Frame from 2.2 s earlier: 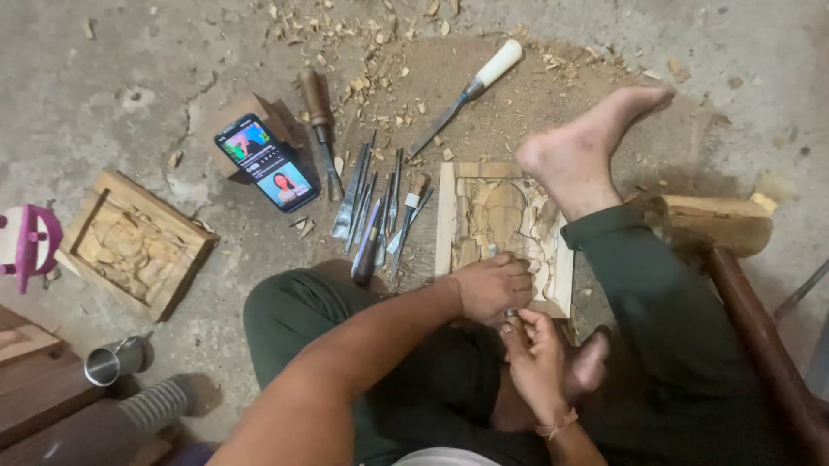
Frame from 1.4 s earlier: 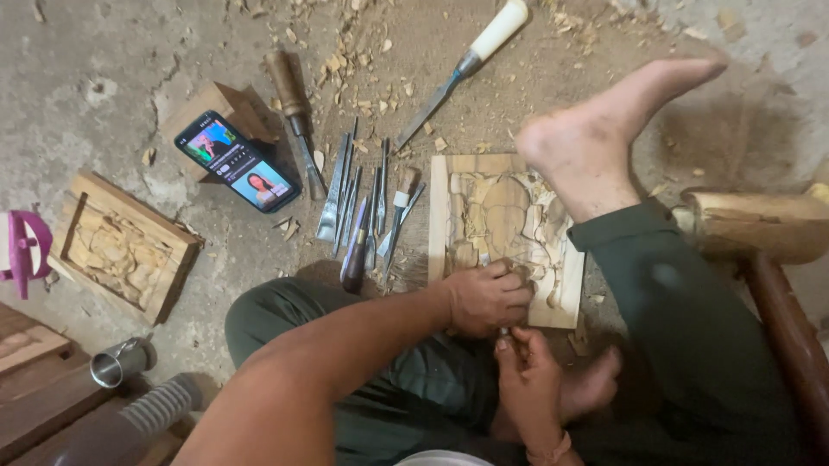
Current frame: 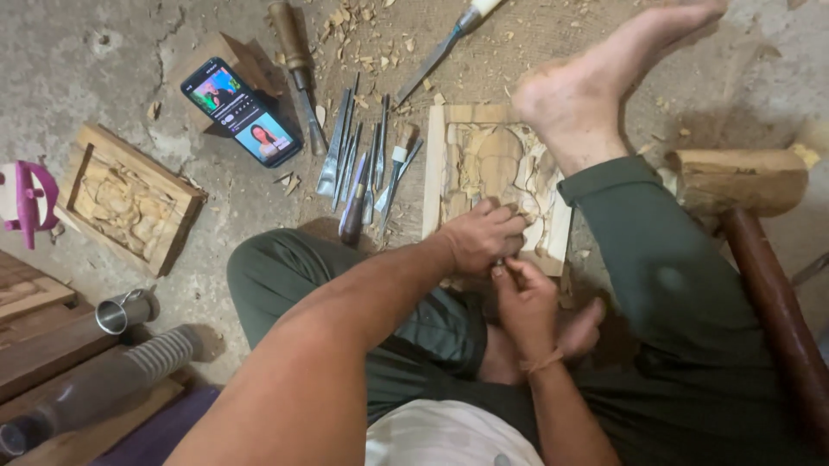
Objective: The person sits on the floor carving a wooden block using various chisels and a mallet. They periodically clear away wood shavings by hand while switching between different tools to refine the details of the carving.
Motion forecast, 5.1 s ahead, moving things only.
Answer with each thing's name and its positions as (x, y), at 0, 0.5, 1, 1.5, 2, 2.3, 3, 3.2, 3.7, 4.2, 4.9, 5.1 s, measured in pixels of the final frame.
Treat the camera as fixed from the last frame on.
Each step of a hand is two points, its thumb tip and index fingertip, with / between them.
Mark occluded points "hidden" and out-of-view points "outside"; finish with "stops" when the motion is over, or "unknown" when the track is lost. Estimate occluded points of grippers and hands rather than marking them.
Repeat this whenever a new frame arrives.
chisel with brown wooden handle: (501, 265) (503, 243) (494, 278) (496, 276) (498, 256) (499, 258) (500, 262) (494, 268) (495, 248) (493, 255) (497, 257) (497, 263)
left hand: (497, 269)/(516, 244) (507, 246)/(519, 223) (493, 273)/(507, 255) (495, 273)/(506, 256) (493, 261)/(515, 234) (498, 257)/(513, 234) (497, 259)/(504, 241) (493, 262)/(509, 242) (504, 243)/(511, 226) (504, 239)/(511, 227) (511, 243)/(514, 226) (500, 249)/(508, 237)
right hand: (496, 270)/(499, 261) (497, 248)/(500, 239) (488, 284)/(492, 276) (493, 283)/(499, 274) (493, 261)/(499, 250) (495, 266)/(502, 254) (491, 283)/(511, 257) (486, 284)/(501, 265) (487, 258)/(494, 251) (487, 262)/(494, 254) (483, 276)/(497, 252) (489, 285)/(501, 261)

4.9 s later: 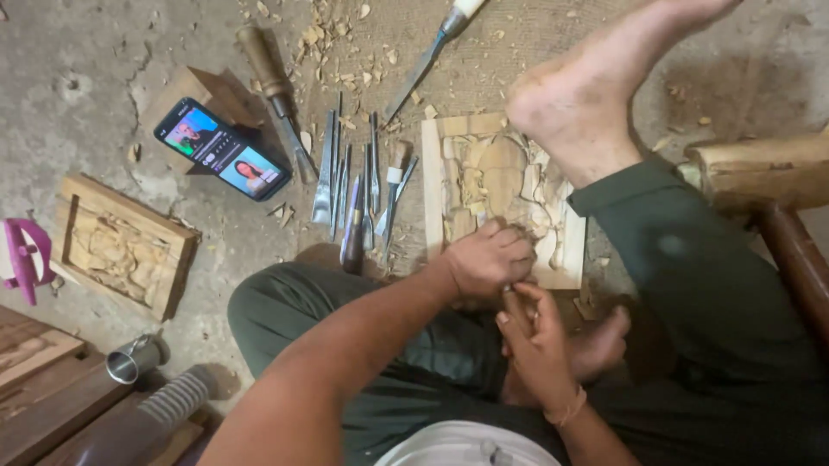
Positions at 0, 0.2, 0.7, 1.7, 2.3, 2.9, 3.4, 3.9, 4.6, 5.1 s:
left hand: (524, 281)/(525, 264) (513, 288)/(520, 275) (513, 299)/(515, 285) (504, 297)/(516, 280) (508, 288)/(520, 268) (520, 289)/(518, 269) (519, 276)/(534, 254) (520, 270)/(530, 250) (510, 270)/(521, 249) (506, 291)/(524, 270)
right hand: (498, 314)/(510, 286) (506, 325)/(515, 298) (503, 316)/(512, 306) (496, 312)/(505, 304) (501, 299)/(507, 289) (511, 325)/(524, 304) (515, 301)/(529, 270) (525, 299)/(540, 281) (535, 303)/(544, 286) (497, 320)/(509, 294)

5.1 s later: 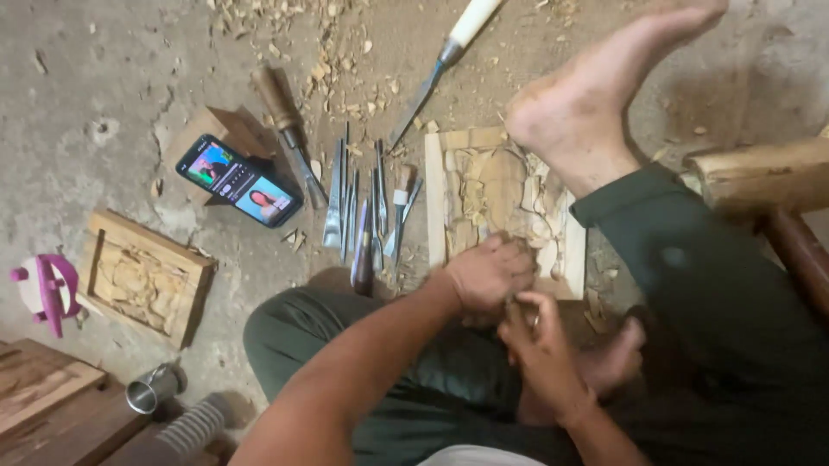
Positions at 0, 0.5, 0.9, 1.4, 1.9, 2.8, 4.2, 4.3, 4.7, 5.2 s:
chisel with brown wooden handle: (513, 309) (505, 320) (503, 326) (505, 302) (507, 280) (410, 179) (347, 128) (368, 106) stops
carved wooden panel with pale border: (505, 215) (505, 215) (505, 215) (505, 215) (505, 215) (509, 185) (498, 204) (501, 204) (498, 192) (513, 185)
left hand: (512, 297)/(529, 275) (520, 301)/(519, 287) (513, 299)/(524, 280) (521, 286)/(524, 271) (510, 276)/(523, 250) (432, 252)/(437, 248) (356, 195)/(346, 184) (358, 191)/(345, 172) (350, 199)/(345, 172) (333, 192)/(330, 180)
right hand: (504, 326)/(515, 300) (496, 331)/(507, 314) (491, 334)/(504, 315) (493, 311)/(505, 291) (500, 291)/(508, 274) (563, 277)/(576, 237) (556, 324)/(545, 301) (554, 322)/(546, 299) (546, 323)/(542, 297) (549, 322)/(553, 290)

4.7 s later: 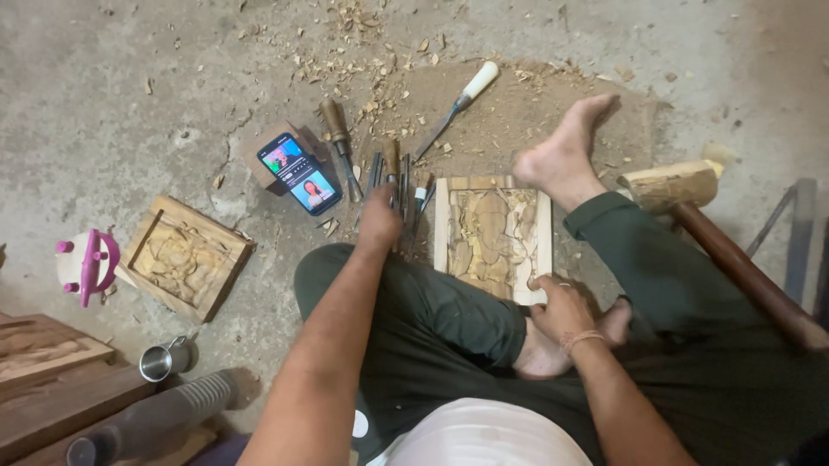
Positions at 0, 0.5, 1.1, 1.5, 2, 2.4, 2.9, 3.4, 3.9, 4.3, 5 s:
large wooden mallet: (688, 216) (688, 216) (688, 216) (688, 216) (683, 205) (689, 208) (698, 207) (706, 205) (713, 205) (722, 207) (760, 222)
thin all-metal chisel: hidden hidden hidden hidden hidden hidden hidden hidden hidden (402, 188) (503, 225)
left hand: (394, 203)/(395, 183) (379, 200)/(377, 193) (376, 210)/(372, 213) (370, 211)/(371, 214) (376, 209)/(372, 198) (379, 203)/(379, 201) (389, 209)/(384, 202) (400, 212)/(402, 213) (406, 204)/(405, 209) (411, 210)/(407, 213) (514, 232)/(514, 232)
right hand: (537, 305)/(534, 286) (543, 283)/(544, 261) (641, 230)/(650, 210) (660, 228)/(670, 209) (702, 241)/(703, 225) (725, 264)/(709, 224) (763, 278)/(760, 231) (762, 276)/(754, 230) (764, 274)/(752, 230) (762, 271)/(756, 230) (679, 309)/(720, 252)

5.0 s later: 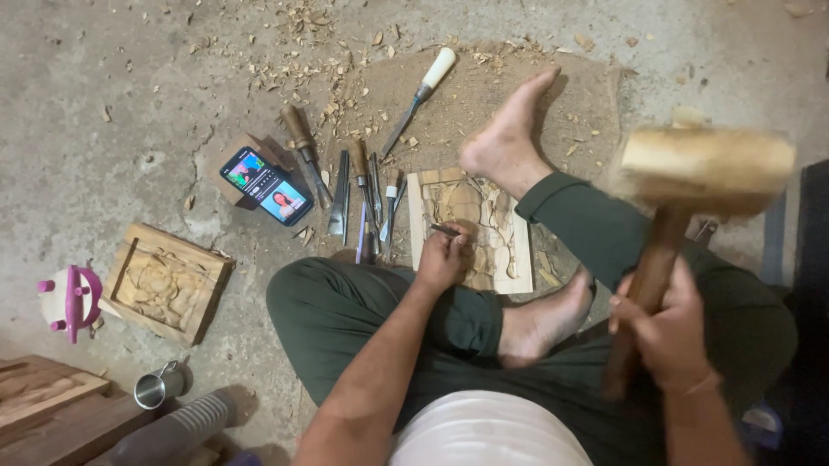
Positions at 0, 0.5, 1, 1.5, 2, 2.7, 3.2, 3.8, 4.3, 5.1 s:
large wooden mallet: (677, 211) (714, 205) (512, 228) (542, 229) (487, 242) (491, 242) (575, 236) (609, 205) (700, 206) (734, 294)
thin all-metal chisel: (447, 232) (452, 231) (449, 236) (447, 240) hidden hidden (464, 242) (466, 234) (468, 229) (437, 226)
left hand: (462, 236)/(463, 235) (466, 236)/(467, 235) (482, 262)/(486, 246) (465, 240)/(463, 239) (486, 257)/(486, 243) (485, 256)/(489, 239) (476, 248)/(476, 245) (474, 240)/(478, 239) (479, 237)/(482, 237) (457, 234)/(460, 229)
right hand: (617, 303)/(652, 241) (626, 290)/(710, 220) (548, 298)/(537, 233) (561, 310)/(577, 237) (550, 308)/(504, 247) (551, 310)/(513, 247) (565, 301)/(556, 297) (601, 298)/(638, 230) (636, 282)/(696, 238) (716, 381)/(765, 322)

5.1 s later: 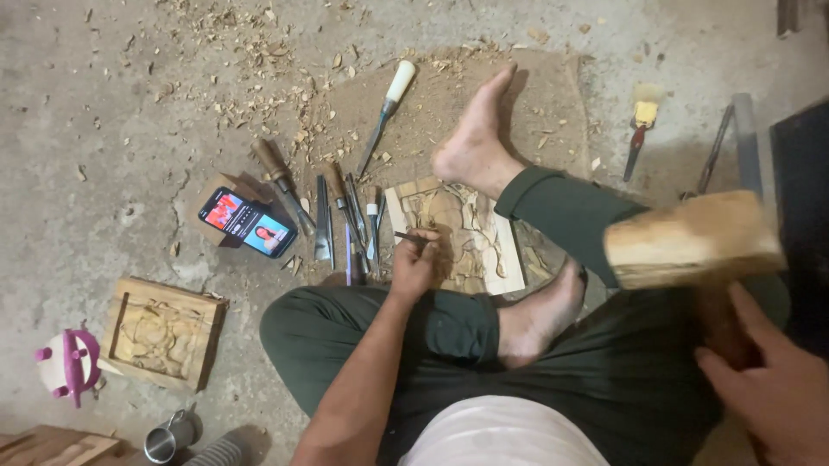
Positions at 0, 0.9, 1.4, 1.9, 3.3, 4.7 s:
large wooden mallet: (706, 269) (659, 227) (692, 153) (485, 225) (497, 210) (604, 140)
thin all-metal chisel: (413, 238) (441, 221) (440, 220) hidden hidden (461, 221)
left hand: (435, 243)/(436, 238) (458, 229)/(456, 230) (455, 229)/(454, 230) (475, 250)/(471, 226) (465, 247)/(467, 235) (464, 233)/(472, 219)
right hand: (702, 357)/(739, 293) (633, 312)/(679, 241) (635, 260)/(688, 192) (547, 279)/(505, 222) (537, 279)/(529, 231) (589, 212)/(607, 151)

